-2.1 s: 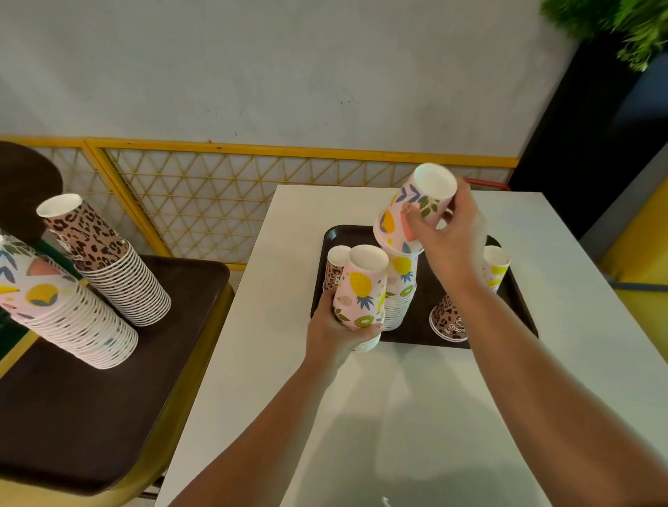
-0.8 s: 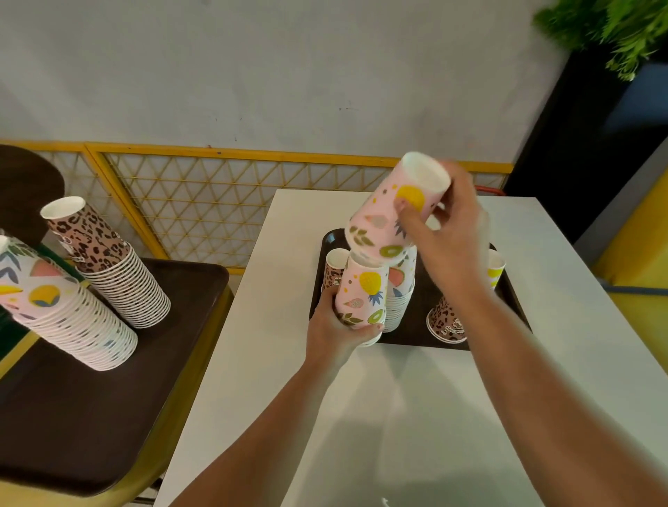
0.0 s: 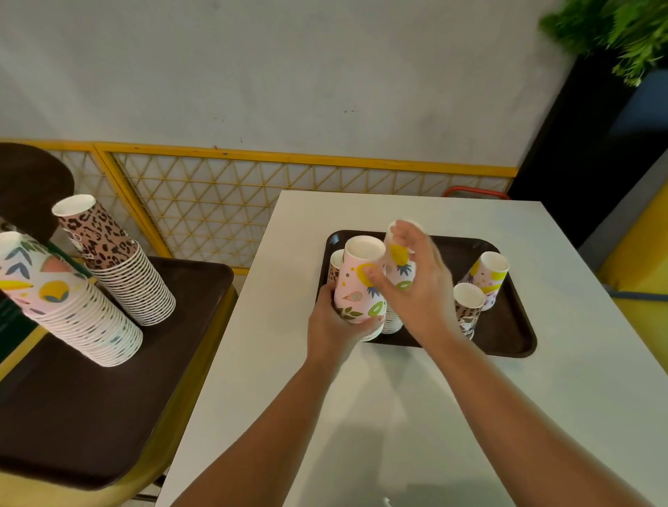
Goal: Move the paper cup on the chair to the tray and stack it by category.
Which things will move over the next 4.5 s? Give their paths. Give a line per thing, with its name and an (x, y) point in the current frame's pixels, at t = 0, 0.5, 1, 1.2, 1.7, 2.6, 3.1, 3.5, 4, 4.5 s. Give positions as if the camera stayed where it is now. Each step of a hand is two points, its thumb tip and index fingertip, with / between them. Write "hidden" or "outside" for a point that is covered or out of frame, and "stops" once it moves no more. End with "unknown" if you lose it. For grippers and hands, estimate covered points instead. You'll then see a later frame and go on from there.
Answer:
short stack of pink fruit-print cups: (361, 291) (361, 305) (363, 288) (363, 286) (366, 286) (369, 289) (362, 270) (402, 216) (415, 197) (406, 231)
pink fruit-print paper cup: (361, 279) (366, 276) (424, 171) (422, 190) (406, 250) (406, 250) hidden hidden hidden hidden
pink fruit-print paper cup: hidden hidden (364, 281) (364, 278) (367, 276) (425, 174) (412, 248) (412, 248) (412, 248) hidden
left hand: (383, 320)/(349, 288) (389, 325)/(353, 281) (384, 324)/(353, 288) (382, 322)/(350, 287) (386, 321)/(358, 283) (392, 334)/(360, 290) (385, 314)/(353, 276) (418, 264)/(383, 207) (376, 203)/(369, 193) (395, 228)/(400, 235)
right hand: (362, 268)/(393, 224) (357, 280)/(377, 246) (411, 176)/(442, 155) (405, 198)/(438, 174) (369, 264)/(402, 220) (407, 184)/(432, 164) (398, 223)/(442, 181) (380, 237)/(406, 186) (393, 212)/(422, 185) (386, 254)/(414, 221)

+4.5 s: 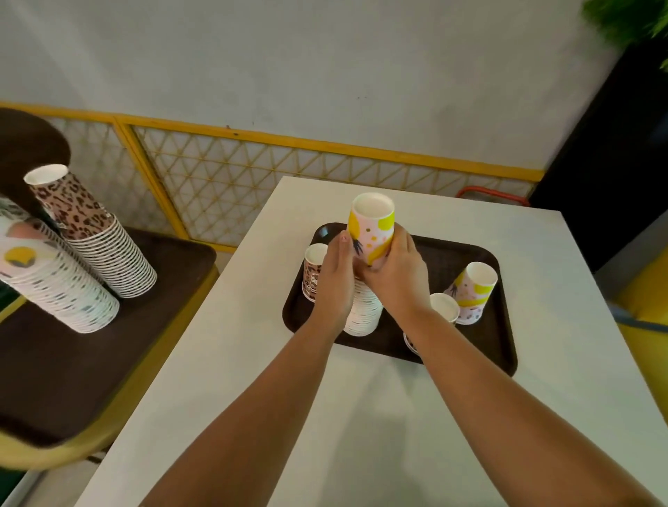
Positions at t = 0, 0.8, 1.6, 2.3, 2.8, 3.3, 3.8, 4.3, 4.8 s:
tall stack of pink fruit-print cups: (50, 278) (50, 278) (54, 261) (105, 274) (189, 255) (371, 298) (437, 329) (442, 326) (433, 333)
pink fruit-print paper cup: hidden outside outside (59, 251) (133, 231) (371, 276) (462, 295) (466, 284) (469, 275)
left hand: (352, 227)/(368, 235) (80, 226)/(54, 211) (48, 258)/outside (109, 314)/(68, 278) (183, 319)/(153, 264) (363, 387)/(346, 314) (431, 424)/(418, 350) (430, 410)/(419, 340) (434, 408)/(418, 339)
right hand: (349, 254)/(386, 222) (134, 214)/(158, 173) outside/(2, 201) outside/(57, 223) (49, 243)/(115, 193) (314, 292)/(370, 235) (457, 290)/(485, 247) (461, 269)/(489, 235) (465, 260)/(489, 230)

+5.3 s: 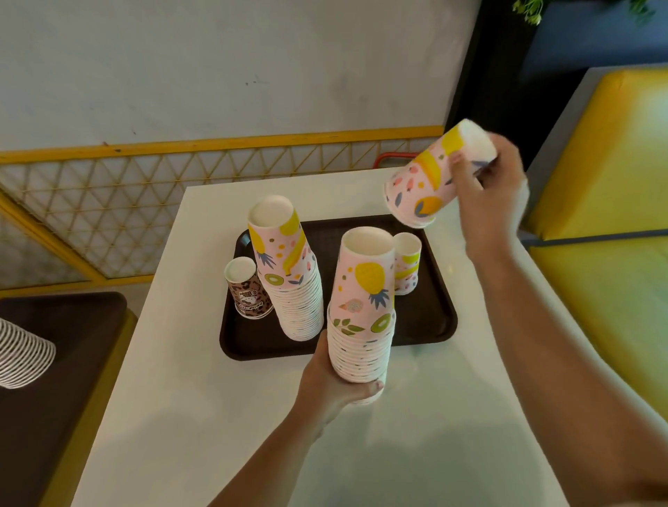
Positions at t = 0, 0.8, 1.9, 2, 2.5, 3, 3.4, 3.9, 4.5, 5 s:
tall stack of pink fruit-print cups: (361, 314) (368, 308) (381, 324) (382, 320) (377, 309) (375, 308) (384, 314) (376, 339) (372, 313) (376, 313)
pink fruit-print paper cup: (438, 175) (421, 283) (421, 283) (421, 283) (421, 283) hidden hidden hidden hidden hidden
pink fruit-print paper cup: (364, 282) (370, 274) (429, 217) (431, 215) (456, 210) (425, 278) hidden hidden hidden hidden
pink fruit-print paper cup: hidden hidden (386, 296) (386, 293) (381, 283) (380, 278) (389, 278) (409, 248) (433, 226) (423, 275)
pink fruit-print paper cup: hidden hidden hidden hidden hidden hidden hidden (379, 326) (376, 292) (378, 290)
left hand: (383, 391)/(351, 328) (387, 385)/(357, 325) (397, 381)/(366, 320) (397, 380)/(366, 320) (394, 382)/(365, 322) (394, 380)/(365, 321) (399, 385)/(372, 326) (397, 383)/(369, 324) (395, 378)/(361, 315) (396, 377)/(367, 318)
right hand: (456, 151)/(476, 135) (409, 228)/(414, 201) (438, 186)/(437, 176) (444, 183)/(441, 174) (463, 190)/(486, 181) (424, 225)/(428, 209) (379, 274)/(398, 229) (409, 225)/(422, 203) (424, 219)/(452, 191) (384, 257)/(404, 220)

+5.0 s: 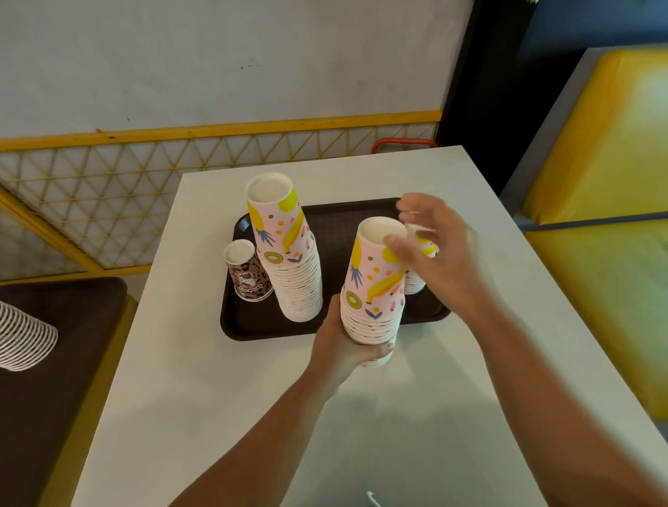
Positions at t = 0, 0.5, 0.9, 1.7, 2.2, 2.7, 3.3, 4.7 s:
tall stack of pink fruit-print cups: (374, 291) (377, 298) (376, 291) (371, 321) (369, 295) stops
pink fruit-print paper cup: (376, 268) (383, 263) (379, 268) (397, 238) (456, 165) (421, 235) (424, 229) hidden
pink fruit-print paper cup: hidden hidden hidden (371, 316) (369, 279) (369, 276) (374, 282) (419, 243)
right hand: (382, 230)/(401, 196) (375, 253)/(391, 215) (369, 257)/(383, 213) (396, 205)/(414, 174) (458, 139)/(490, 114) (405, 234)/(435, 202) (361, 275)/(372, 234) (408, 207)/(424, 181)

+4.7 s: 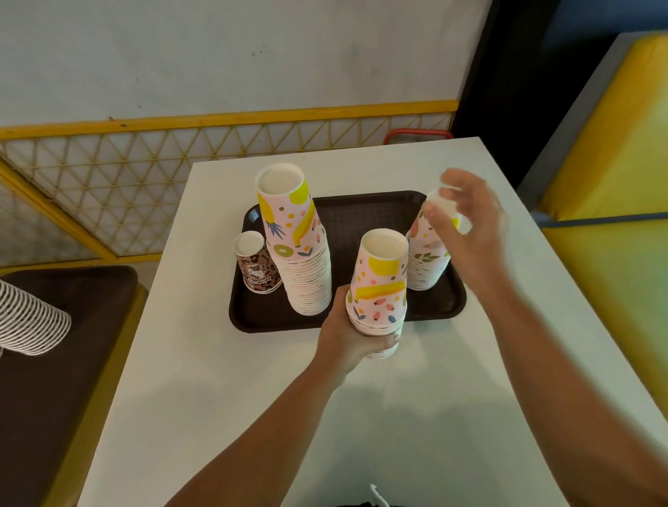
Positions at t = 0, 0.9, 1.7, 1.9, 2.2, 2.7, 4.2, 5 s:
tall stack of pink fruit-print cups: (378, 292) (380, 299) (384, 291) (387, 292) (392, 294) (394, 297) (395, 285) (389, 318)
pink fruit-print paper cup: (379, 277) (445, 181) (446, 220) stops
pink fruit-print paper cup: hidden (381, 288) (385, 280) (388, 281) (393, 284) (400, 276) (402, 267) (425, 234)
left hand: (399, 343)/(367, 289) (402, 346)/(369, 295) (406, 337)/(374, 285) (413, 340)/(378, 287) (411, 342)/(379, 292) (414, 340)/(380, 290) (420, 332)/(387, 280) (412, 344)/(386, 291)
right hand: (425, 202)/(441, 174) (470, 142)/(478, 126) (430, 205)/(450, 181) (374, 274)/(398, 234) (382, 277)/(401, 239) (391, 263)/(410, 225) (379, 261)/(403, 224) (402, 218)/(419, 186)

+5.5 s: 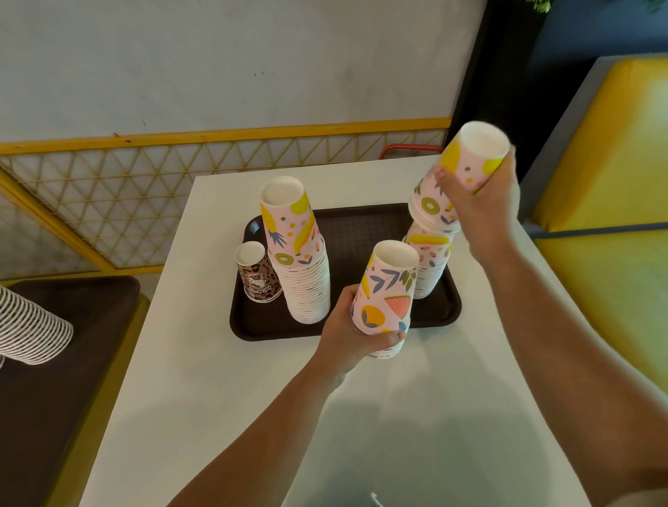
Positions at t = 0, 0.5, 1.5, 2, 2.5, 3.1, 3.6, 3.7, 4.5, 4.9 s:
tall stack of pink fruit-print cups: (384, 298) (386, 292) (383, 293) (386, 288) (392, 287) (384, 291) (382, 284) (381, 285) (389, 282) (383, 307)
pink fruit-print paper cup: (458, 178) (433, 225) (433, 225) hidden hidden hidden hidden hidden hidden hidden
pink fruit-print paper cup: (386, 286) (387, 282) (472, 144) (436, 212) (436, 212) (436, 212) (436, 212) hidden hidden hidden
pink fruit-print paper cup: hidden hidden (383, 288) (386, 281) (393, 289) (432, 198) (441, 185) (442, 201) stops
pink fruit-print paper cup: hidden hidden hidden hidden hidden (384, 287) (382, 280) (381, 281) (390, 274) (406, 234)
right hand: (434, 172)/(476, 142) (404, 242)/(427, 205) (461, 132)/(513, 98) (428, 188)/(471, 155) (372, 275)/(401, 232) (417, 181)/(446, 153) (426, 178)/(466, 140) (424, 183)/(479, 140) (375, 271)/(397, 247) (393, 224)/(408, 202)

